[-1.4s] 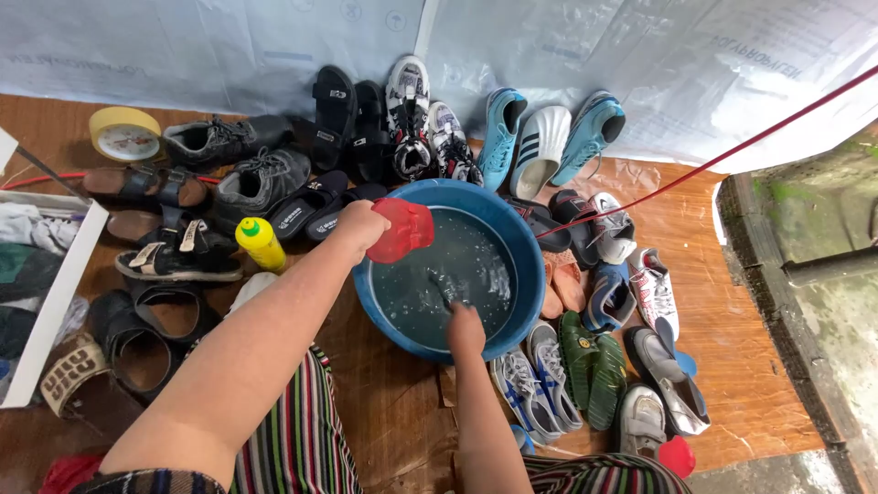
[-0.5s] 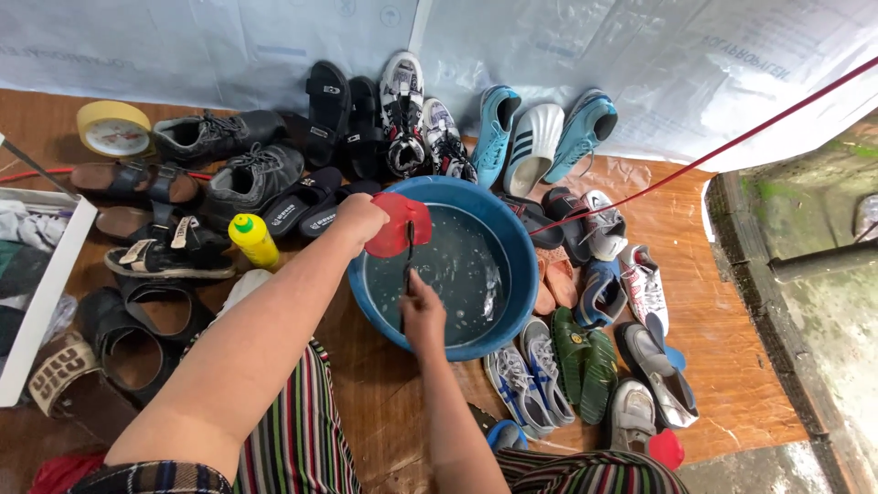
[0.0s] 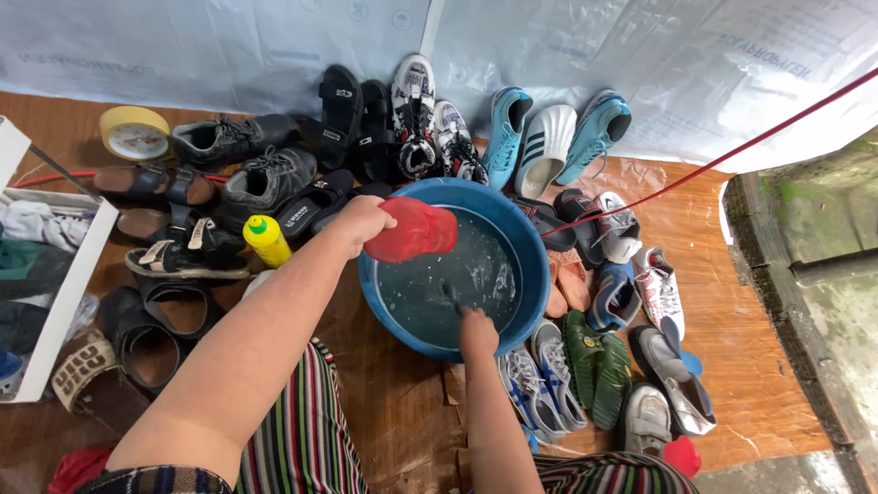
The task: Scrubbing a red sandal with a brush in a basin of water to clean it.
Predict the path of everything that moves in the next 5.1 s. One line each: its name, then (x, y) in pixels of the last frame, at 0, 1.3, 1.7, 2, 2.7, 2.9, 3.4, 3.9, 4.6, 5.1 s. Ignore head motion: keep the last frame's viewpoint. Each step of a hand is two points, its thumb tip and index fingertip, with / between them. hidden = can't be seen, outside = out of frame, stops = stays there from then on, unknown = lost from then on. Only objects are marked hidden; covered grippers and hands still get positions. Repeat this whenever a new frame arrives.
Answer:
red Spider-Man sandal: (412, 229) (423, 216) (438, 254) (444, 260) (440, 255) (441, 256) (432, 232) (426, 233) (429, 228) (435, 226)
black toothbrush: (454, 302) (454, 252) (480, 255) (487, 262) (487, 258) (487, 249) (455, 259) (435, 255) (439, 258) (455, 265)
left hand: (398, 222)/(394, 209) (407, 229)/(416, 219) (411, 258)/(418, 270) (425, 261)/(417, 268) (447, 230)/(437, 243) (448, 224)/(442, 240) (418, 185)/(418, 209) (432, 187)/(427, 210) (428, 176)/(430, 203) (415, 177)/(418, 204)
right hand: (467, 326)/(461, 311) (454, 296)/(457, 271) (468, 274)/(473, 266) (471, 277)/(473, 279) (467, 273)/(468, 276) (481, 267)/(470, 261) (455, 293)/(462, 267) (446, 286)/(448, 262) (451, 290)/(454, 266) (456, 292)/(464, 269)

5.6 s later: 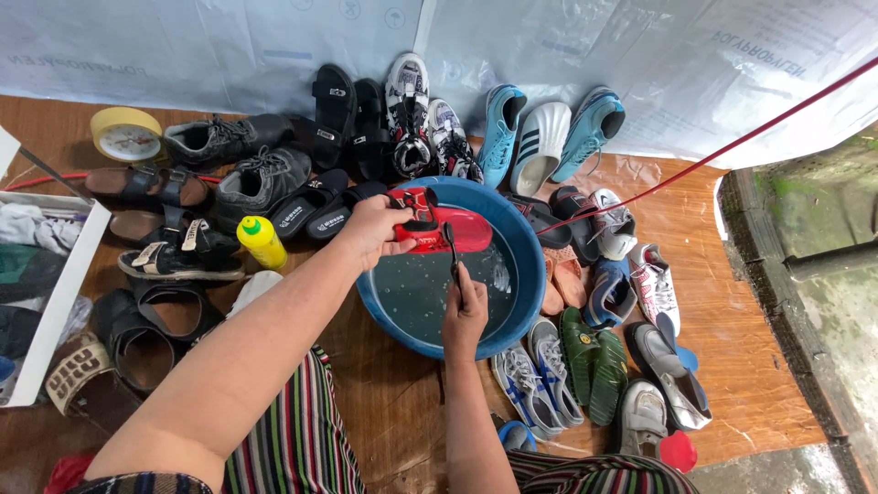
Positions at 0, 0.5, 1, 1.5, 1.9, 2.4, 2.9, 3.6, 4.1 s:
red Spider-Man sandal: (432, 225) (429, 234) (426, 233) (420, 224) (421, 226) (424, 226) (421, 223) (424, 226) (418, 247)
black toothbrush: (454, 259) (452, 257) (450, 251) (452, 259) (453, 266) (452, 256) (445, 261) (449, 254) (500, 290)
left hand: (412, 208)/(404, 205) (417, 214)/(406, 208) (416, 215)/(404, 209) (403, 207)/(395, 202) (408, 209)/(401, 204) (407, 206)/(399, 203) (407, 206)/(398, 209) (418, 245)/(419, 225) (416, 281)/(419, 266)
right hand: (457, 285)/(465, 260) (456, 285)/(463, 259) (460, 282)/(465, 257) (458, 285)/(465, 260) (461, 289)/(466, 266) (461, 282)/(465, 258) (453, 290)/(458, 268) (458, 281)/(462, 259) (501, 301)/(503, 293)

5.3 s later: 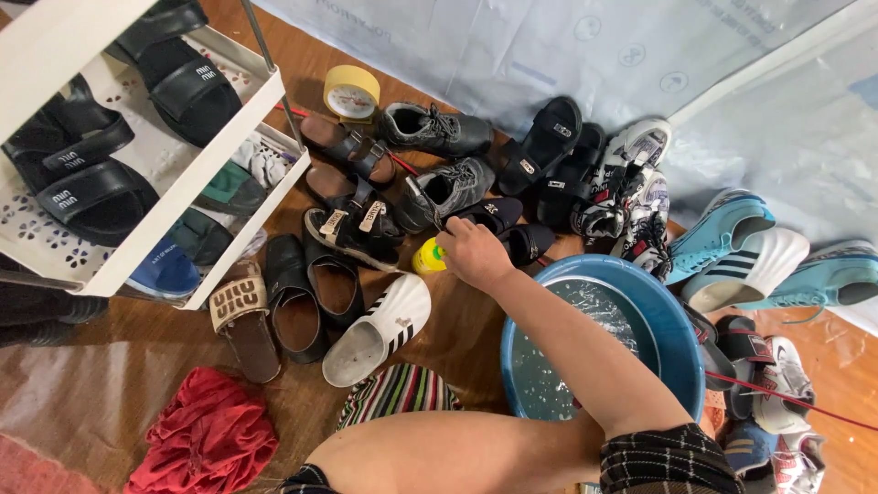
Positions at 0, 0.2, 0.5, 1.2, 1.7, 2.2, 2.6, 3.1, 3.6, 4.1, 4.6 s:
red Spider-Man sandal: (576, 402) (574, 409) (615, 426) (622, 365) (622, 378) (619, 387) (632, 395) (644, 380) (631, 375) (657, 365) (663, 378)
black toothbrush: (429, 207) (440, 207) (558, 286) outside outside hidden hidden hidden hidden hidden outside
yellow dish soap bottle: (429, 257) (434, 262) (473, 262) outside outside (690, 486) (676, 477) (691, 465) (668, 436) (691, 463) outside
left hand: (632, 485)/(635, 483) (624, 458)/(629, 461) (639, 453)/(643, 466) (622, 384)/(614, 359) (643, 384)/(614, 357) (638, 383)/(606, 358) (662, 365)/(627, 362) (652, 368)/(631, 354) (645, 370)/(619, 358) (649, 391)/(648, 371) (639, 403)/(649, 392)
right hand: (447, 256)/(445, 241) (454, 258)/(455, 248) (527, 264)/(539, 249) outside outside outside (646, 489)/(671, 481) (693, 487)/(722, 490) (649, 434)/(665, 458) (664, 446)/(679, 474) outside

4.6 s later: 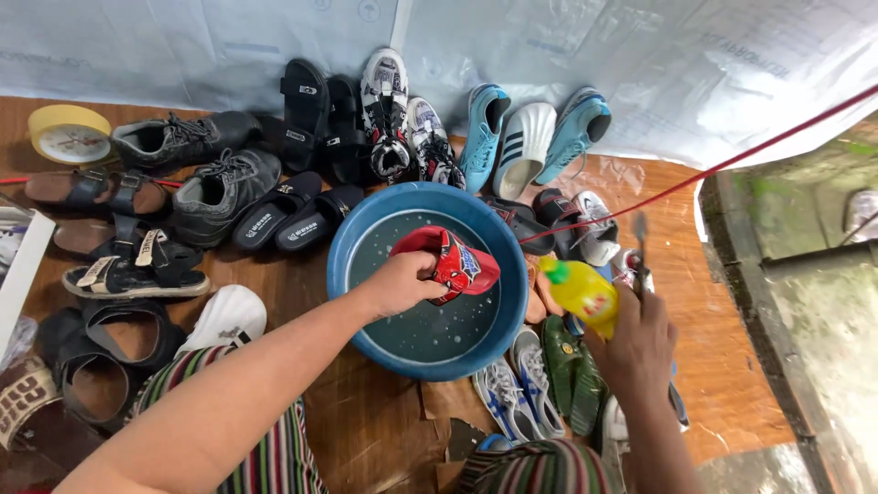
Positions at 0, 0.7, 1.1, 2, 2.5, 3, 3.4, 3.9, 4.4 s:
red Spider-Man sandal: (450, 265) (457, 280) (465, 284) (451, 273) (456, 278) (470, 262) (442, 254) (429, 254) (439, 263)
black toothbrush: (641, 261) (580, 206) (594, 193) (583, 203) (579, 217) (690, 267) (681, 300) (672, 334) (664, 364)
yellow dish soap bottle: (583, 294) (598, 281) (617, 271) (602, 276) (600, 283) (627, 322) (558, 346) (534, 333) (538, 333)
left hand: (439, 292)/(446, 281) (460, 305)/(457, 300) (453, 309)/(450, 310) (448, 308)/(445, 300) (449, 314)/(447, 307) (451, 293)/(457, 283) (424, 282)/(433, 271) (409, 288)/(420, 273) (416, 295)/(426, 287)
right hand: (589, 331)/(620, 283) (615, 276)/(584, 238) (633, 264)/(604, 230) (621, 272)/(590, 237) (613, 272)/(585, 249) (582, 344)/(622, 310) (531, 354)/(561, 343) (508, 347)/(527, 331) (624, 376)/(627, 367)

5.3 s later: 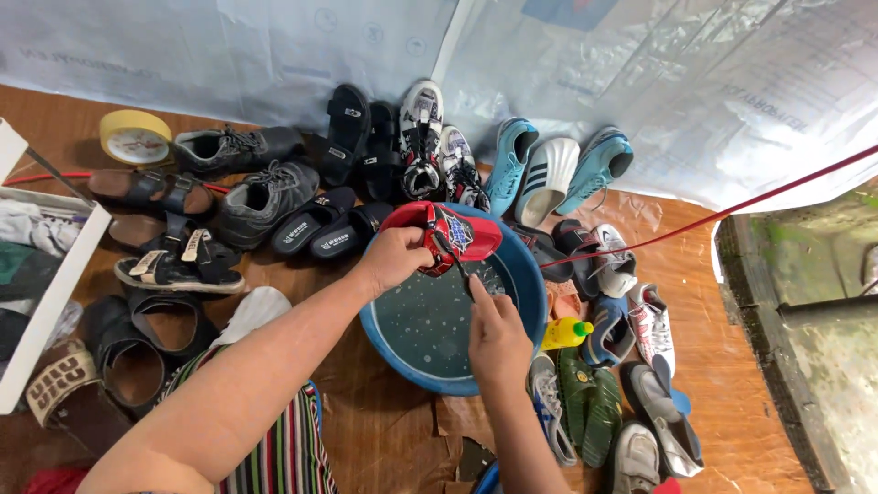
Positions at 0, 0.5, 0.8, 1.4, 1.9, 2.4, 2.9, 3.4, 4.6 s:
red Spider-Man sandal: (444, 235) (445, 242) (444, 237) (451, 248) (450, 239) (440, 235) (435, 234) (439, 243) (441, 258)
black toothbrush: (460, 270) (480, 266) (470, 266) (476, 266) (467, 266) (473, 266) (469, 268) (453, 276) (464, 281)
left hand: (430, 264)/(429, 261) (430, 271)/(425, 271) (426, 270)/(421, 274) (431, 276)/(416, 279) (440, 272)/(428, 271) (437, 268)/(435, 264) (440, 267)/(444, 253) (438, 278)/(443, 254) (428, 267)/(431, 225)
right hand: (479, 309)/(473, 277) (490, 309)/(495, 276) (478, 311)/(482, 279) (477, 310)/(484, 279) (472, 311)/(480, 280) (476, 313)/(481, 287) (474, 313)/(476, 286) (462, 315)/(467, 288) (470, 320)/(477, 292)

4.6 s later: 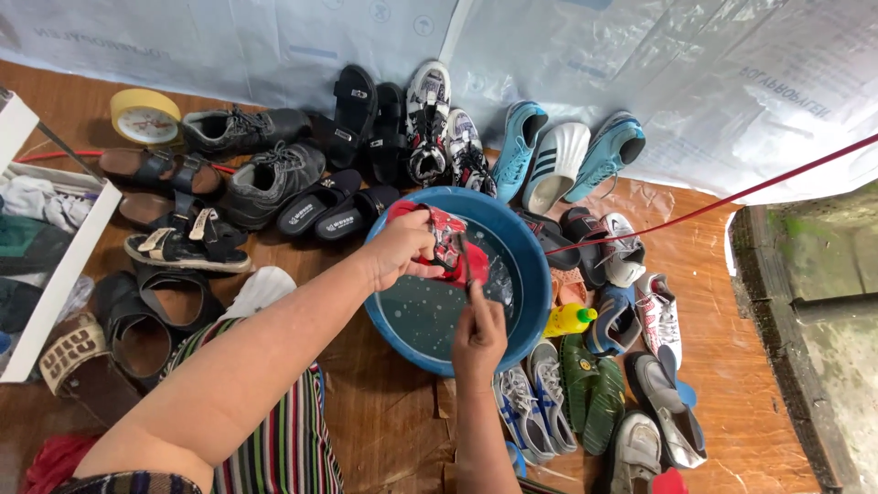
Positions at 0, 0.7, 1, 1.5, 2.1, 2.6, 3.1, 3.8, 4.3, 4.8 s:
black toothbrush: (466, 268) (467, 267) (479, 259) (468, 262) (489, 276) (482, 260) (480, 259) (471, 259) (475, 263) (463, 266)
left hand: (431, 254)/(435, 211) (433, 267)/(449, 228) (436, 275)/(452, 233) (441, 271)/(453, 254) (440, 260)/(453, 248) (440, 280)/(444, 273) (434, 268)/(444, 266) (436, 262)/(440, 260) (430, 261)/(429, 259) (436, 249)/(447, 236)
right hand: (473, 307)/(480, 279) (476, 304)/(481, 274) (484, 303)/(489, 274) (478, 303)/(480, 274) (493, 309)/(497, 285) (483, 304)/(490, 282) (486, 306)/(491, 281) (479, 310)/(481, 283) (479, 308)/(483, 283) (472, 310)/(472, 285)

